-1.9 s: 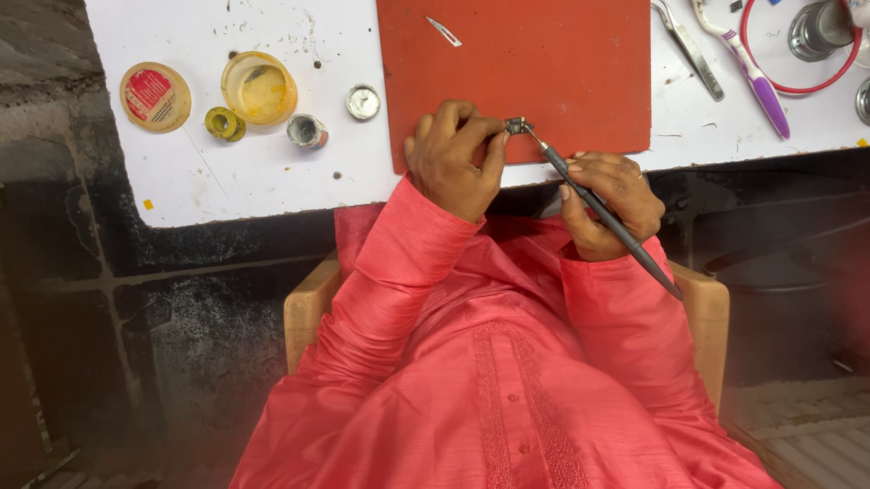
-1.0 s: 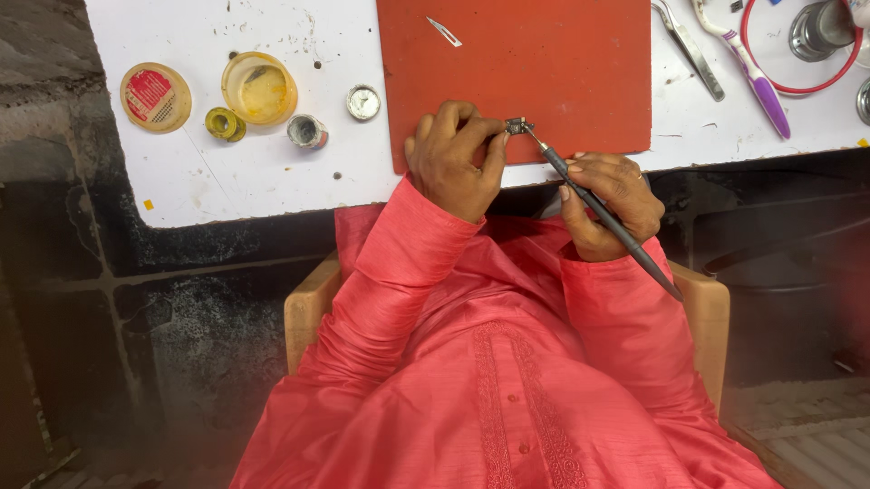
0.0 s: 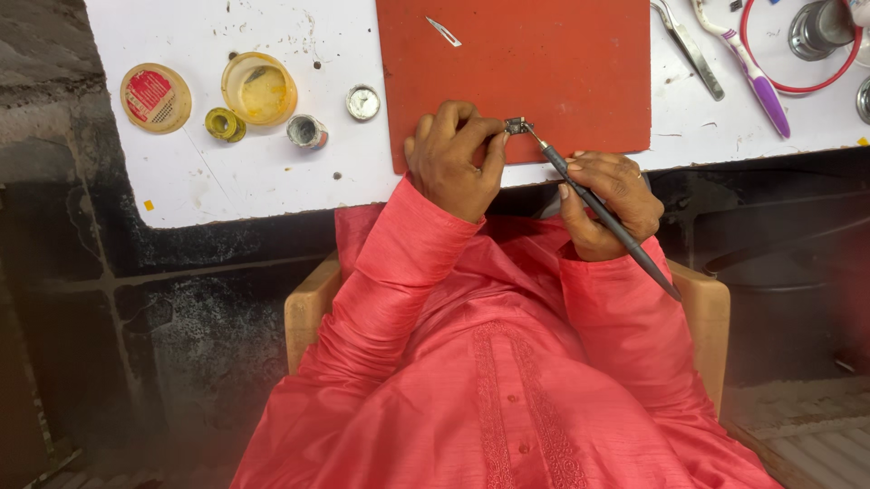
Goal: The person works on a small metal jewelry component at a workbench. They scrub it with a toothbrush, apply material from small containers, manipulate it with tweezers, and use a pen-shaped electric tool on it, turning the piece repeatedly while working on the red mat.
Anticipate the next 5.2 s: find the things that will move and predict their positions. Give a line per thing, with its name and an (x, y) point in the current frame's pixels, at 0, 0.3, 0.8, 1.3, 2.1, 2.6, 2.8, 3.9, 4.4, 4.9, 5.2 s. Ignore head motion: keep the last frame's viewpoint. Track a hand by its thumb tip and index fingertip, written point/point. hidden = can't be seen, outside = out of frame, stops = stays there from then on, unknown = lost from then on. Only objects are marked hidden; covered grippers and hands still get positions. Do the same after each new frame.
black pen-shaped soldering iron: (598, 206) (597, 207) (598, 207) (597, 206) (646, 177) (732, 12) outside (661, 58) stops
curved metal tweezers: (689, 52) (689, 52) (689, 52) (689, 52) (689, 52) (689, 52) (689, 52) (689, 52) (684, 18) (759, 119) (727, 123)
right hand: (564, 180)/(573, 169) (561, 181)/(571, 171) (565, 181)/(574, 170) (564, 181)/(572, 169) (625, 167)/(637, 147) (770, 10)/(734, 16) outside (735, 115)/(724, 116) (671, 30)/(681, 18) (717, 119)/(734, 106) (691, 127)/(700, 118)

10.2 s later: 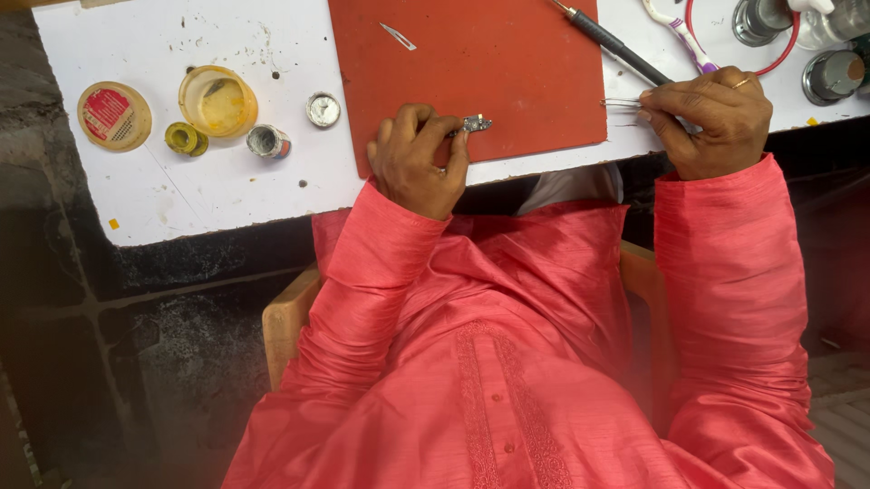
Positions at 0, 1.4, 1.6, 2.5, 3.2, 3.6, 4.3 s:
curved metal tweezers: (654, 105) (662, 110) (643, 116) (607, 151) (601, 158) (603, 155) (609, 166)
right hand: (646, 108)/(649, 105) (644, 113)/(658, 97) (655, 113)/(659, 101) (628, 143)/(623, 132) (625, 146)/(620, 135) (626, 145)/(621, 136) (634, 155)/(631, 146)

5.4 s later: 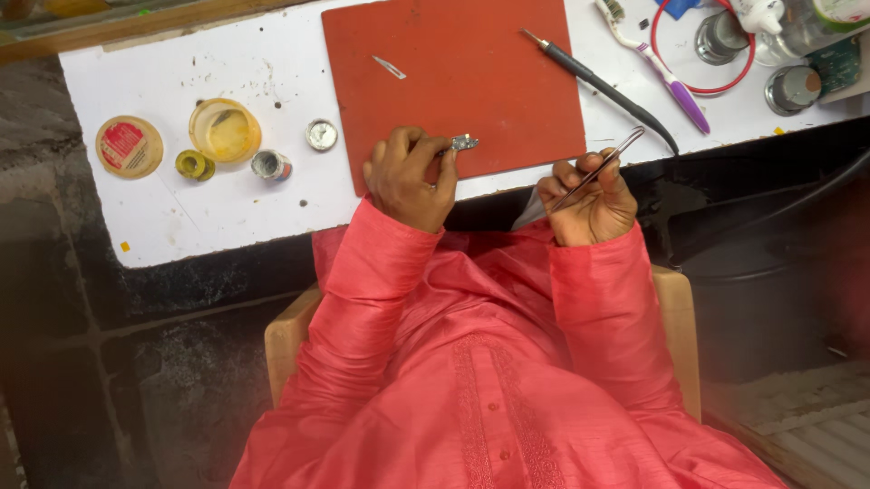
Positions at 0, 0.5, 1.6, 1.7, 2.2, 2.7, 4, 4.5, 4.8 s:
curved metal tweezers: (595, 171) (578, 144) (528, 138) (553, 136) (590, 130) (585, 133) (594, 143) (566, 199) (527, 219)
right hand: (616, 163)/(614, 155) (563, 146)/(569, 135) (526, 138)/(529, 134) (541, 142)/(546, 132) (604, 129)/(602, 120) (600, 127)/(597, 118) (610, 138)/(606, 130) (584, 185)/(576, 185) (537, 202)/(530, 196)

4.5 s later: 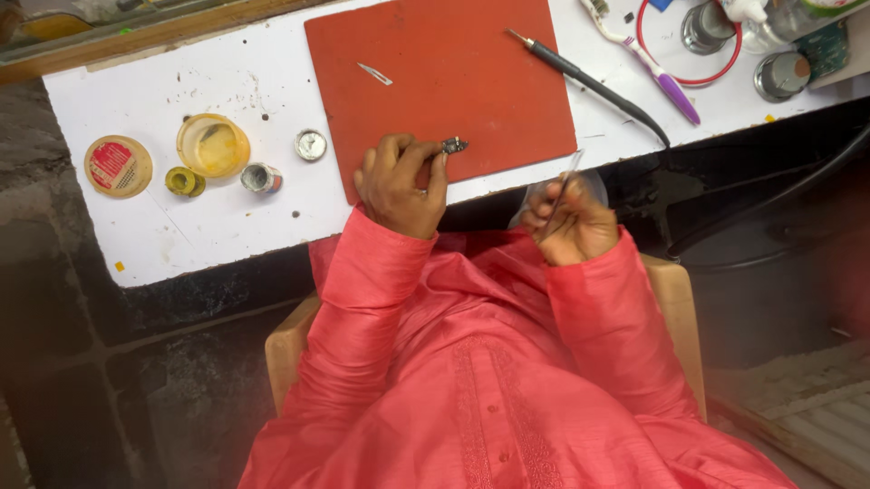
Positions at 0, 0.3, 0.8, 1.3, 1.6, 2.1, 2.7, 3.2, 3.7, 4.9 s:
curved metal tweezers: (560, 196) (522, 218) (518, 219) (522, 220) (539, 213) (510, 171) (496, 165) stops
right hand: (577, 182)/(569, 181) (531, 200)/(524, 195) (523, 198)/(518, 193) (530, 201)/(525, 193) (539, 198)/(544, 185) (504, 168)/(506, 160) (492, 164)/(492, 154) stops

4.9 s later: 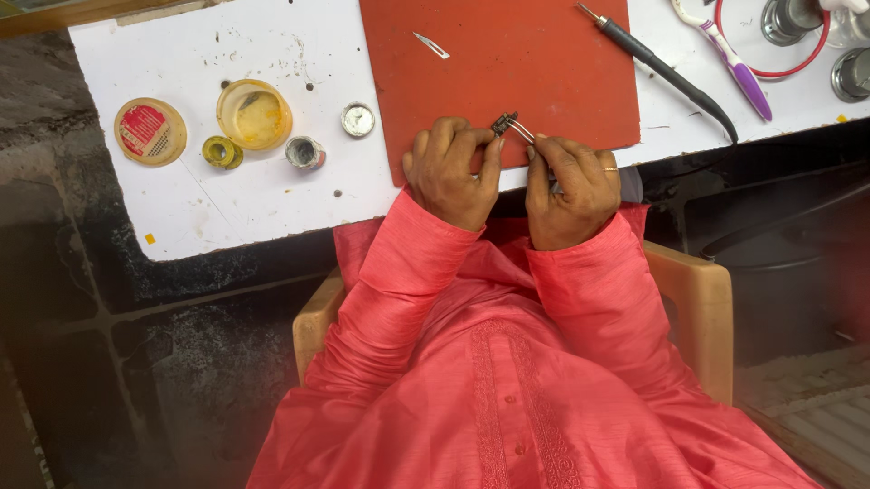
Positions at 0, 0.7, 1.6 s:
curved metal tweezers: (541, 148) (542, 148) (615, 182)
right hand: (537, 148)/(537, 137) (537, 150)/(540, 136) (626, 182)/(630, 167)

